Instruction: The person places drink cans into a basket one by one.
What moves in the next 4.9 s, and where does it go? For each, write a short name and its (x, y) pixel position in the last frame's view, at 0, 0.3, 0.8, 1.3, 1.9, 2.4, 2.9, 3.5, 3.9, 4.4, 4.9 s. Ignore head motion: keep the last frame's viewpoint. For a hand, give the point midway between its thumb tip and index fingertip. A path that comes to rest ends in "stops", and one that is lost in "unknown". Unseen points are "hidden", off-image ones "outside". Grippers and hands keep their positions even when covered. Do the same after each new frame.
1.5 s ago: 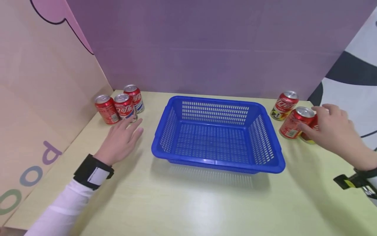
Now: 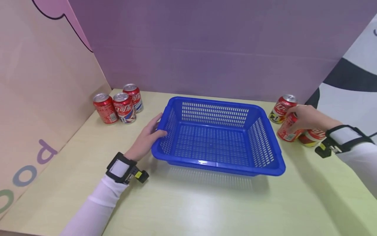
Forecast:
red cola can: (291, 127) (290, 126) (291, 110) (280, 103) (252, 114) (243, 122) (241, 127) stops
right hand: (286, 124) (285, 124) (288, 110) (278, 101) (249, 112) (239, 120) (236, 126) (266, 109) (270, 121) (266, 125) (266, 125)

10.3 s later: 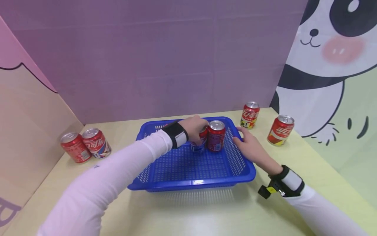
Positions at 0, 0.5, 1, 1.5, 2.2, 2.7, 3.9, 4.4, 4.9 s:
left hand: (204, 137) (203, 137) (204, 127) (132, 121) (144, 135) stops
right hand: (236, 132) (236, 132) (236, 132) (236, 133) (236, 133) (236, 133) (268, 110) (275, 120) (269, 125)

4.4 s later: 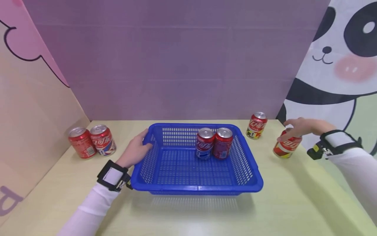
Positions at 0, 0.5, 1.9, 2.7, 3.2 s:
red cola can with yellow band: (287, 144) (287, 144) (285, 144) (271, 109) (223, 112)
right hand: (283, 131) (276, 135) (280, 143) (270, 109) (223, 112)

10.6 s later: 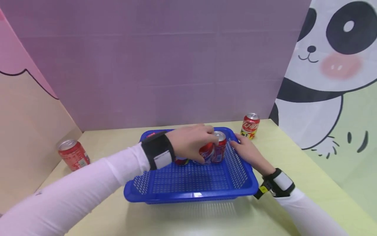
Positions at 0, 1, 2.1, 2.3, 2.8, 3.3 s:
red cola can with blue diagonal stripes: (206, 150) (221, 164) stops
left hand: (212, 155) (228, 166) (142, 145) (141, 147) stops
right hand: (232, 138) (233, 137) (233, 137) (232, 137) (232, 137) (249, 99)

